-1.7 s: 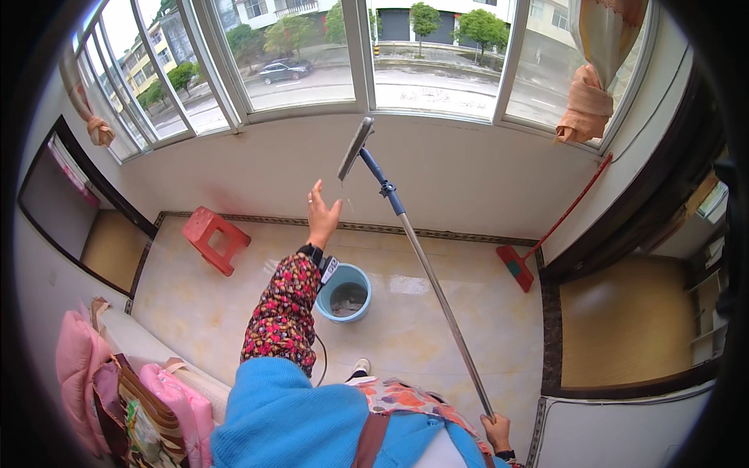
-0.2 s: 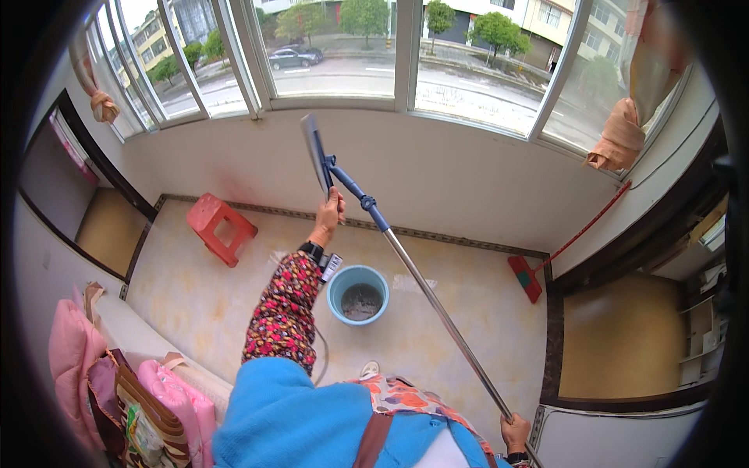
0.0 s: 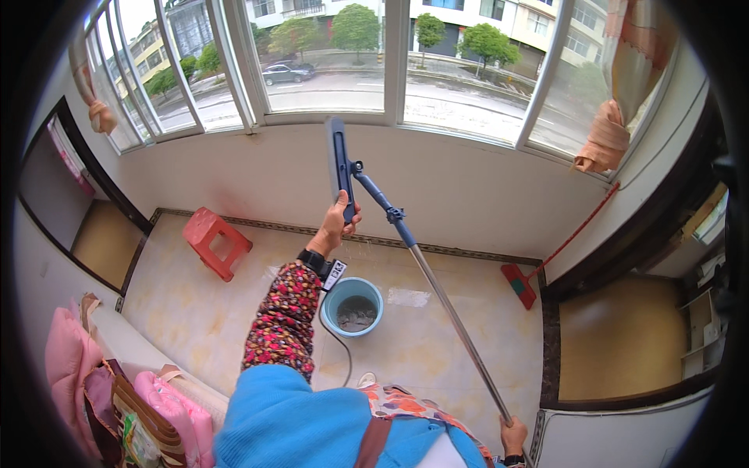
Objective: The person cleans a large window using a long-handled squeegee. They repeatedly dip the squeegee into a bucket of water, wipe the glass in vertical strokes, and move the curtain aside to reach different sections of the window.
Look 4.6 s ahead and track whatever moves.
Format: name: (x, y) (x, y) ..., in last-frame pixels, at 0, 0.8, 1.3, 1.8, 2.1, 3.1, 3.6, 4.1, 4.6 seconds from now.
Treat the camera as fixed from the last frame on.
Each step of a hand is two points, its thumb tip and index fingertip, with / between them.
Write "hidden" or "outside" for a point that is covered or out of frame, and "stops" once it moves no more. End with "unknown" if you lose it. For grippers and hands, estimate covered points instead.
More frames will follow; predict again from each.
long-handled squeegee: (431, 278) (438, 344) (434, 360) (427, 344) (421, 344) (420, 382) (440, 415) (437, 373) (547, 134)
left hand: (339, 189)/(355, 209) (321, 236)/(320, 246) (300, 284)/(296, 287) (298, 359)/(300, 360) (300, 362)/(302, 363) (360, 373)/(362, 374) (388, 382)/(387, 383) (449, 388)/(447, 385) (582, 283)/(584, 273)
right hand: (505, 421)/(511, 428) (536, 436)/(538, 447) (515, 430)/(529, 434) (441, 354)/(437, 346) (451, 361)/(448, 354) (474, 442)/(477, 436) (454, 433)/(452, 432) (470, 435)/(474, 426) (494, 432)/(499, 428)

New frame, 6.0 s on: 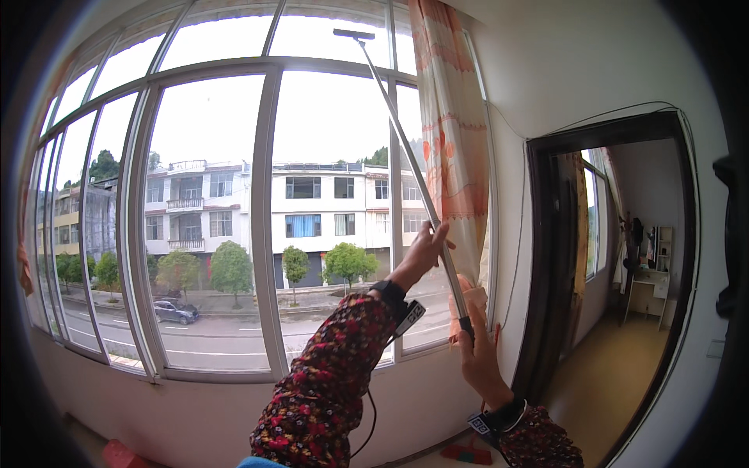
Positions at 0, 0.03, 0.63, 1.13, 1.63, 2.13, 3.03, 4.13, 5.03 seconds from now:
long-handled squeegee: (412, 161) (411, 161) (412, 71) (461, 190) (427, 95) (405, 145) (357, 116) (305, 169) (350, 120)
left hand: (447, 224)/(441, 229) (446, 238)/(440, 235) (378, 427)/(383, 427) (384, 450)/(385, 452) (385, 462)/(388, 465) outside outside (341, 289)/(336, 277) (357, 271)/(350, 258)
right hand: (462, 331)/(470, 303) (464, 325)/(470, 297) (447, 134)/(447, 117) (524, 349)/(525, 321) (489, 182)/(484, 159) (474, 302)/(474, 271) (409, 238)/(406, 203) (351, 358)/(348, 317) (383, 234)/(383, 213)

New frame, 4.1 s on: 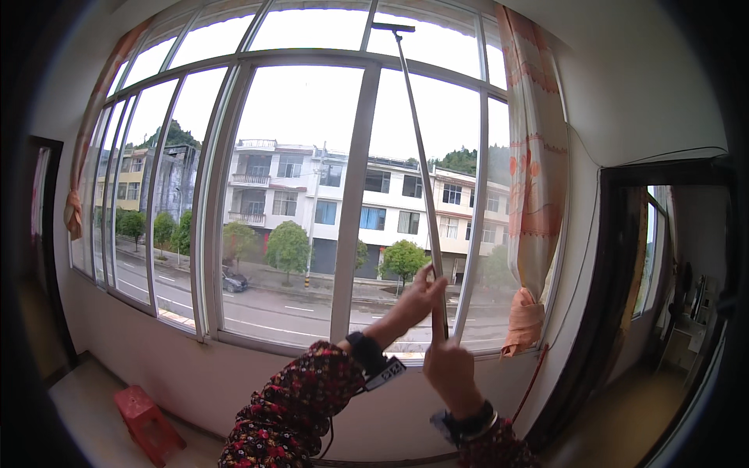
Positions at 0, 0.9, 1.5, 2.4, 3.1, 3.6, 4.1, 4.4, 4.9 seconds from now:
long-handled squeegee: (424, 170) (465, 132) (508, 120) (539, 173) (527, 232) (506, 92) (471, 214) (464, 194) (419, 153)
left hand: (441, 282)/(434, 271) (457, 269)/(449, 256) (502, 306)/(500, 290) (544, 331)/(540, 311) (541, 339)/(536, 326) (502, 316)/(495, 300) (499, 318)/(494, 307) (479, 294)/(468, 274) (430, 191)/(403, 166)
right hand: (435, 345)/(443, 308) (481, 239)/(483, 221) (534, 201)/(534, 184) (566, 280)/(566, 262) (536, 403)/(539, 382) (533, 172)/(531, 159) (498, 385)/(507, 360) (478, 357)/(459, 347) (439, 281)/(435, 262)

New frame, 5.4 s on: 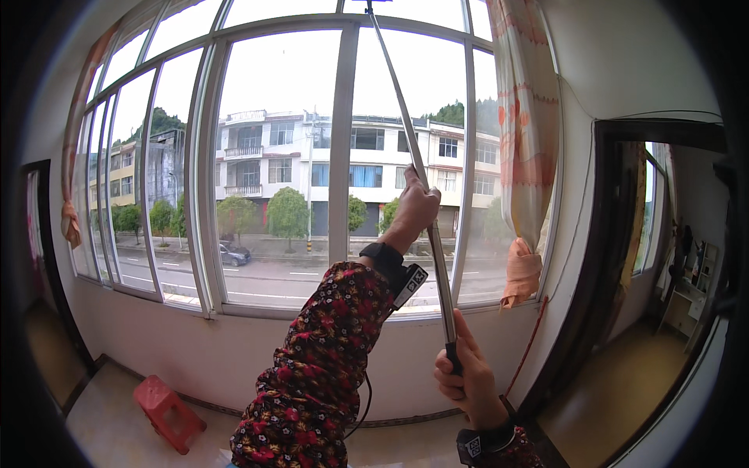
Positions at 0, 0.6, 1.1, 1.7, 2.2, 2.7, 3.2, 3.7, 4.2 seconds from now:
long-handled squeegee: (418, 161) (444, 172) (487, 131) (549, 165) (594, 183) (595, 178) (573, 188) (531, 164) (548, 225)
left hand: (431, 188)/(406, 166) (465, 211)/(424, 188) (499, 159)/(471, 140) (568, 182)/(538, 162) (616, 208)/(594, 193) (614, 198)/(599, 191) (592, 219)/(580, 208) (542, 192)/(534, 187) (577, 291)/(564, 276)
right hand: (463, 338)/(455, 313) (508, 408)/(500, 373) (541, 323)/(537, 286) (607, 337)/(598, 309) (655, 346)/(645, 324) (653, 322)/(640, 304) (620, 345)/(610, 326) (568, 325)/(563, 300) (568, 441)/(572, 412)

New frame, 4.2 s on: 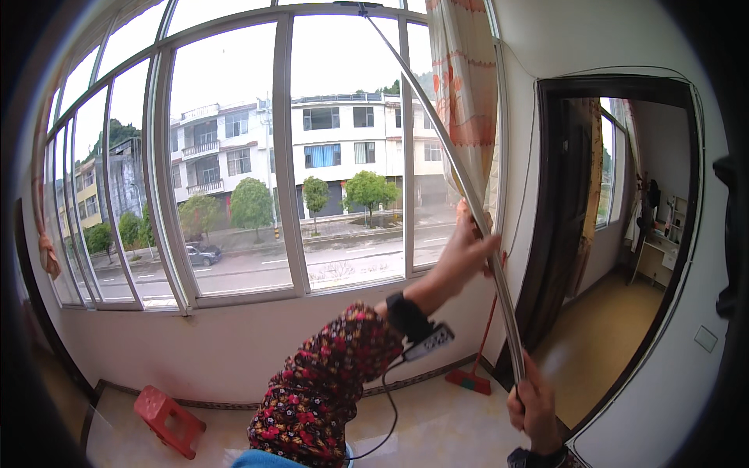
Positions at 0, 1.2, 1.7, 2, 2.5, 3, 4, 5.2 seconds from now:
long-handled squeegee: (463, 178) outside outside outside outside outside (331, 464) outside
left hand: (499, 237)/(488, 225) outside (379, 467)/(378, 467) outside outside (406, 451)/(408, 447) outside (285, 433)/(287, 424)
right hand: (521, 387)/(522, 358) (655, 445)/(659, 439) (526, 448)/(526, 444) (463, 459)/outside outside outside outside outside

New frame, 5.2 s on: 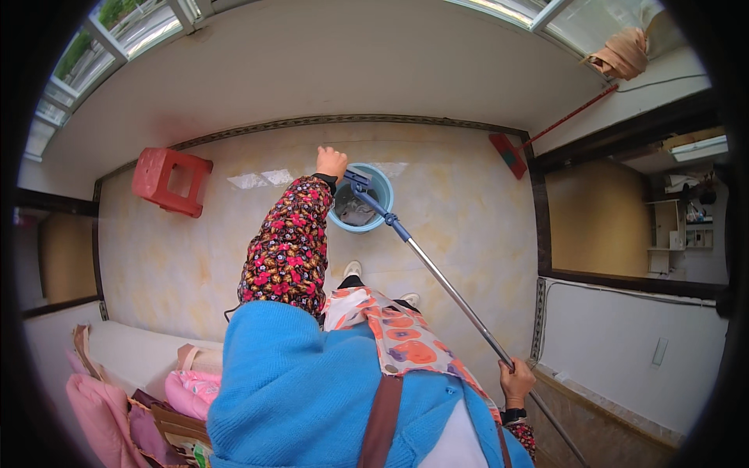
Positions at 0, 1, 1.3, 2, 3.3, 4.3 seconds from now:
long-handled squeegee: (445, 284) (423, 259) (449, 235) (478, 249) (522, 209) (545, 202)
white-framed sliding glass window pane: (579, 23) (579, 23) (579, 23) (579, 23) (618, 25) outside
left hand: (335, 175)/(339, 162) (371, 161)/(357, 160) (421, 124)/(407, 113) (403, 90)/(399, 86) (556, 36)/(537, 10) outside
right hand: (502, 362)/(510, 361) (459, 365)/(470, 374) (462, 362)/(469, 377) (474, 352)/(476, 361) (502, 283)/(499, 293) (529, 262)/(529, 269)

